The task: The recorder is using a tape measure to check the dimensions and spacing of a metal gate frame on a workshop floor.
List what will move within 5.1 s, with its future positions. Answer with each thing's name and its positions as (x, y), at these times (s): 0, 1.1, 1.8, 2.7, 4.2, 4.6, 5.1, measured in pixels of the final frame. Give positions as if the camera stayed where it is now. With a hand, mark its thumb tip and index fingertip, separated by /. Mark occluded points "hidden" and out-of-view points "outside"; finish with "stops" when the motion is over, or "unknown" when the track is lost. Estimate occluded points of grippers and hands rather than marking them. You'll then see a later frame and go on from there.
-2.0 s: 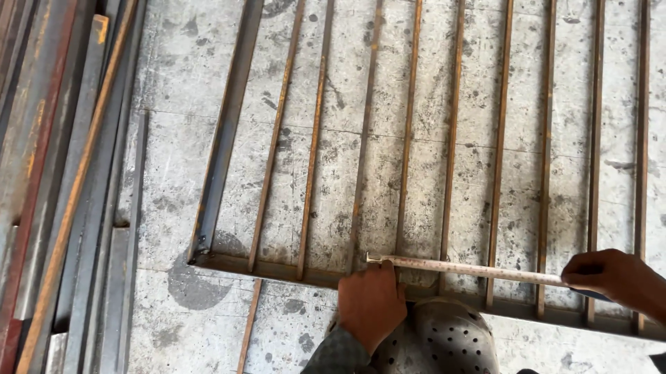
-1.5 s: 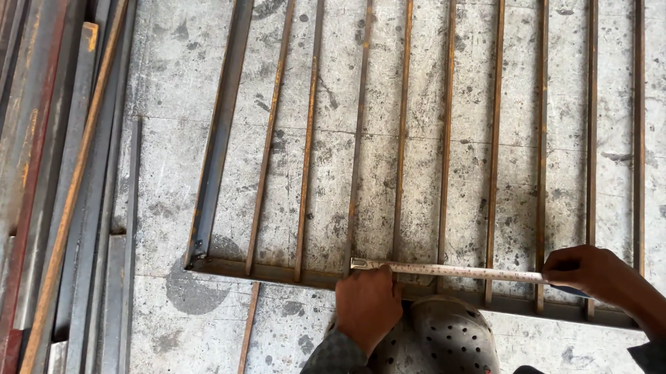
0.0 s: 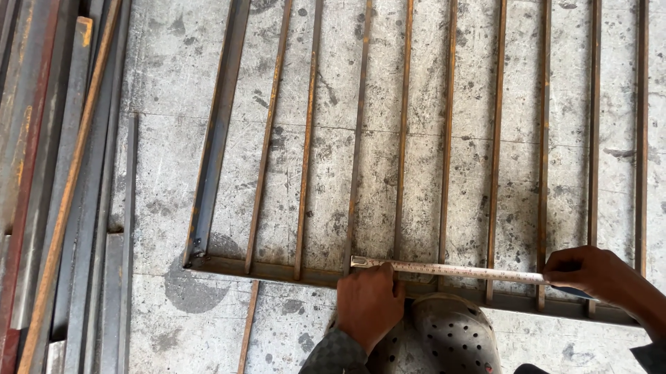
tape measure with blue and yellow case: (473, 272) (508, 255) (375, 242) (358, 243) (401, 253) stops
left hand: (401, 284)/(388, 283) (466, 308)/(450, 301) (311, 233)/(305, 236) (291, 235)/(284, 229) (335, 247)/(330, 241) (340, 248)/(334, 243) (338, 249)/(333, 246)
right hand: (547, 278)/(553, 280) (558, 294)/(559, 292) (485, 277)/(473, 287) (443, 284)/(454, 286) (483, 296)/(494, 288) (486, 297)/(495, 290) (488, 298)/(496, 291)

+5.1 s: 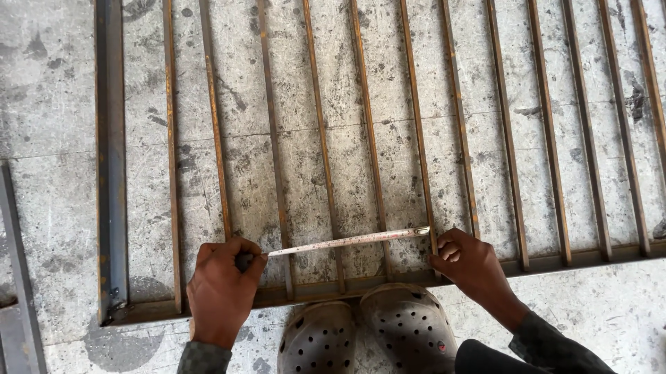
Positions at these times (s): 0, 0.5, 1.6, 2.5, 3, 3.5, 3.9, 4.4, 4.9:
tape measure with blue and yellow case: (333, 243) (332, 244) (382, 238) (389, 239) (438, 232) (428, 228) (422, 225) (424, 226) (363, 190)
left hand: (261, 258)/(255, 256) (261, 260)/(254, 256) (311, 251)/(305, 247) (315, 246)/(308, 242) (369, 236)/(362, 234) (365, 232)/(355, 225) (361, 230)/(351, 226) (360, 230)/(350, 225) (305, 213)/(286, 210)
right hand: (434, 258)/(441, 248) (434, 260)/(441, 250) (475, 264)/(481, 251) (484, 266)/(491, 251) (516, 263)/(523, 251) (508, 266)/(518, 256) (507, 266)/(515, 257) (510, 266)/(519, 256) (587, 289)/(593, 280)

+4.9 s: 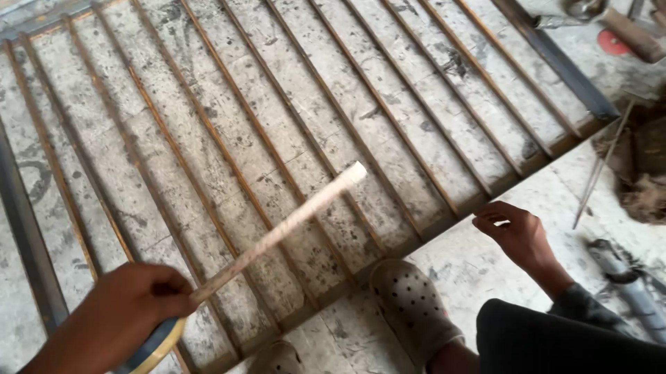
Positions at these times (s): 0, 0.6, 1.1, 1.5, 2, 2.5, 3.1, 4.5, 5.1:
tape measure with blue and yellow case: (245, 260) (358, 248) (359, 249) (360, 248) (361, 247) (360, 248) (361, 248) (501, 231) (351, 190)
left hand: (199, 303)/(188, 309) (318, 280)/(312, 280) (317, 278)/(312, 275) (316, 277)/(312, 274) (317, 276)/(313, 275) (317, 275)/(313, 273) (315, 276)/(312, 274) (430, 254)/(423, 250) (403, 245)/(399, 243)
right hand: (479, 226)/(481, 217) (454, 232)/(458, 221) (452, 231)/(455, 223) (454, 230)/(456, 223) (454, 230)/(456, 222) (453, 232)/(456, 224) (454, 230)/(458, 223) (574, 192)/(556, 194) (420, 262)/(407, 243)

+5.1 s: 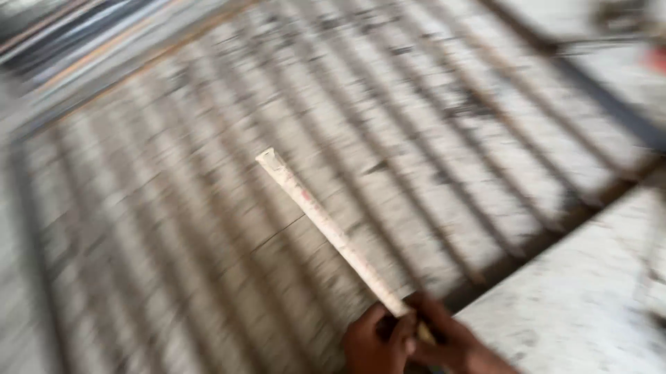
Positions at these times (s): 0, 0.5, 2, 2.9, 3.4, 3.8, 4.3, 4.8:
tape measure with blue and yellow case: (349, 252) (302, 342) outside outside (300, 334) (296, 356) stops
left hand: (404, 318)/(402, 313) outside outside outside outside outside outside outside
right hand: (423, 341)/(411, 312) (386, 288)/(397, 287) (316, 329)/(330, 326) (321, 334)/(336, 336) (342, 307)/(357, 304) (360, 289)/(374, 286) (359, 297)/(373, 294) (361, 297)/(374, 293)

